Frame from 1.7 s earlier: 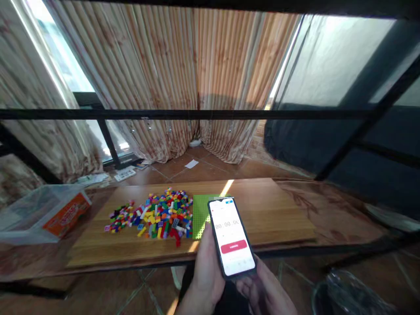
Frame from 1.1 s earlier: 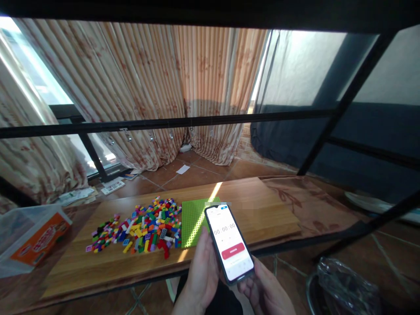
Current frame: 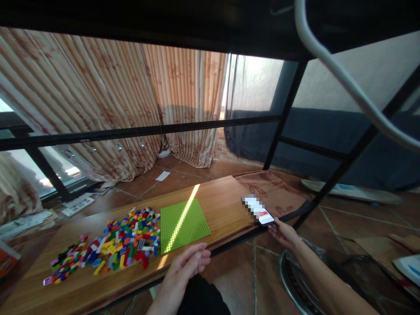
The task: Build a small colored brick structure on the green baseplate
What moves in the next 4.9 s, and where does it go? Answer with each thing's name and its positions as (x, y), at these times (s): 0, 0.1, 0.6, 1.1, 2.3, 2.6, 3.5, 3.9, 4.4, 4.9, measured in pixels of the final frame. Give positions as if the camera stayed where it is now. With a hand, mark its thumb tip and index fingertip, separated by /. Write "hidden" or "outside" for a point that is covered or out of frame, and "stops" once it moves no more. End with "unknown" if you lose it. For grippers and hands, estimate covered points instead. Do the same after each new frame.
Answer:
red brick: hidden hidden hidden hidden hidden hidden hidden (131, 256) (144, 252) (145, 253)
lilac brick: hidden hidden hidden hidden (143, 256) (142, 258) (127, 262) (134, 253) hidden hidden
left hand: (200, 253)/(206, 247) (201, 254)/(207, 247) (202, 255)/(207, 247) (190, 268)/(194, 259) (132, 267)/(125, 268) (128, 269)/(124, 269) (127, 263)/(131, 272) (135, 261)/(139, 254) (134, 257)/(137, 260) (131, 255)/(134, 251)
right hand: (272, 216)/(272, 218) (272, 216)/(273, 218) (271, 214)/(271, 214) (259, 235)/(260, 232) (153, 258)/(148, 262) (145, 258)/(141, 262) (136, 262)/(122, 261) (134, 260)/(133, 259) (146, 249)/(143, 254) (148, 249)/(147, 251)

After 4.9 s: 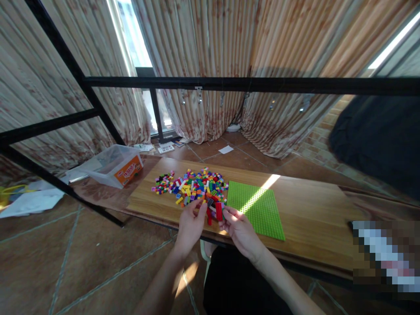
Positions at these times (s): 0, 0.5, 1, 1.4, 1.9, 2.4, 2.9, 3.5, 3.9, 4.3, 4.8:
red brick: (219, 211) (218, 213) (224, 211) (227, 212) (227, 213) (226, 215) (229, 216) (232, 216) (232, 216) (216, 221) (212, 222)
lilac brick: hidden hidden hidden hidden (231, 210) hidden hidden hidden hidden (216, 209) (216, 210)
left hand: (206, 205)/(206, 202) (223, 219)/(223, 216) (230, 215)/(231, 213) (232, 218)/(233, 215) (226, 221)/(229, 213) (228, 219)/(229, 212) (229, 220)/(232, 216) (232, 219)/(237, 217) (232, 219)/(236, 217) (217, 209)/(217, 213) (215, 209)/(220, 219)
right hand: (223, 210)/(219, 210) (221, 211)/(216, 211) (229, 206)/(224, 214) (233, 206)/(230, 217) (236, 206)/(224, 213) (230, 209)/(227, 221) (232, 207)/(225, 223) (235, 209)/(233, 224) (236, 207)/(234, 225) (224, 214)/(219, 206) (216, 228)/(215, 207)

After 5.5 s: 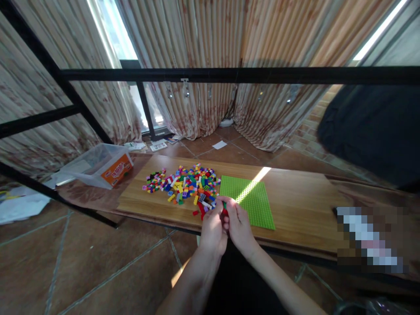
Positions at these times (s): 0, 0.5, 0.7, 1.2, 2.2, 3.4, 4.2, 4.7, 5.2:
red brick: (224, 214) (228, 212) hidden hidden (194, 204) (191, 208) hidden hidden hidden
lilac brick: (215, 202) (219, 200) (221, 199) (226, 201) hidden hidden hidden hidden hidden
dark green brick: (224, 206) (228, 202) (230, 201) (234, 199) (224, 207) (212, 203) (242, 210) (228, 211) (219, 213)
left hand: (223, 197)/(224, 208) (227, 197)/(230, 201) (228, 199)/(232, 203) (230, 202)/(235, 205) (201, 205)/(201, 206) (198, 214)/(192, 203) (175, 201)/(174, 196) (209, 209)/(203, 204) (212, 220)/(213, 210)

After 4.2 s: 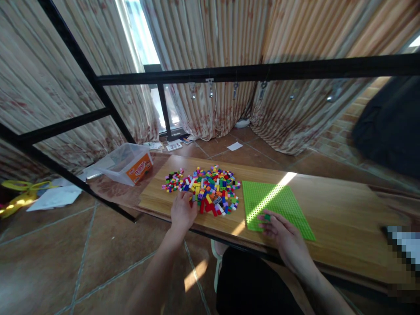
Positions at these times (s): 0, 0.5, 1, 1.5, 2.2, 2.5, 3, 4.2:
dark green brick: (267, 218) (253, 218) (241, 219) (232, 206) (248, 213) (256, 216) (271, 222) (286, 201)
small gray brick: hidden hidden (229, 219) (208, 222) (199, 220) (196, 219) (196, 223) (265, 197)
left hand: (193, 202)/(193, 196) (231, 214)/(224, 207) (234, 226)/(234, 215) (212, 229)/(212, 216) (204, 222)/(201, 216) (202, 221)/(198, 217) (201, 228)/(200, 217) (262, 197)/(268, 194)
right hand: (270, 216)/(264, 212) (254, 213)/(248, 209) (229, 219)/(225, 219) (220, 209)/(220, 207) (234, 208)/(233, 205) (250, 217)/(247, 213) (266, 230)/(261, 216) (285, 202)/(282, 200)

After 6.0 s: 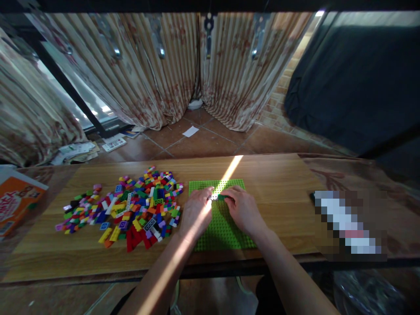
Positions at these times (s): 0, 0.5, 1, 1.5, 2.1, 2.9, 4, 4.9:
left hand: (207, 200)/(213, 189) (209, 201)/(216, 198) (210, 200)/(217, 199) (214, 196)/(215, 197) (217, 196)/(214, 198) (216, 195)/(213, 197) (213, 198)/(216, 198) (209, 199)/(212, 198)

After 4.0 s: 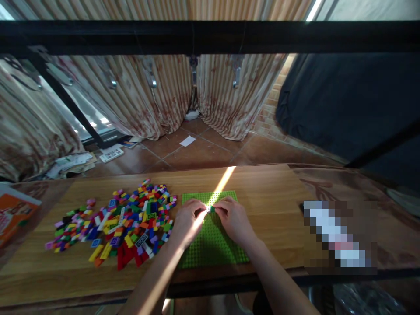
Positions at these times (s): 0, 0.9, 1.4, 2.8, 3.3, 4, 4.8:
left hand: (205, 211)/(208, 212) (202, 212)/(205, 212) (204, 211)/(206, 211) (203, 213)/(208, 216) (204, 212)/(208, 216) (203, 215)/(207, 208) (189, 210)/(195, 205)
right hand: (217, 208)/(211, 210) (218, 209)/(211, 210) (218, 209)/(211, 210) (219, 209)/(212, 211) (218, 209)/(214, 209) (217, 210)/(213, 206) (204, 209)/(203, 209)

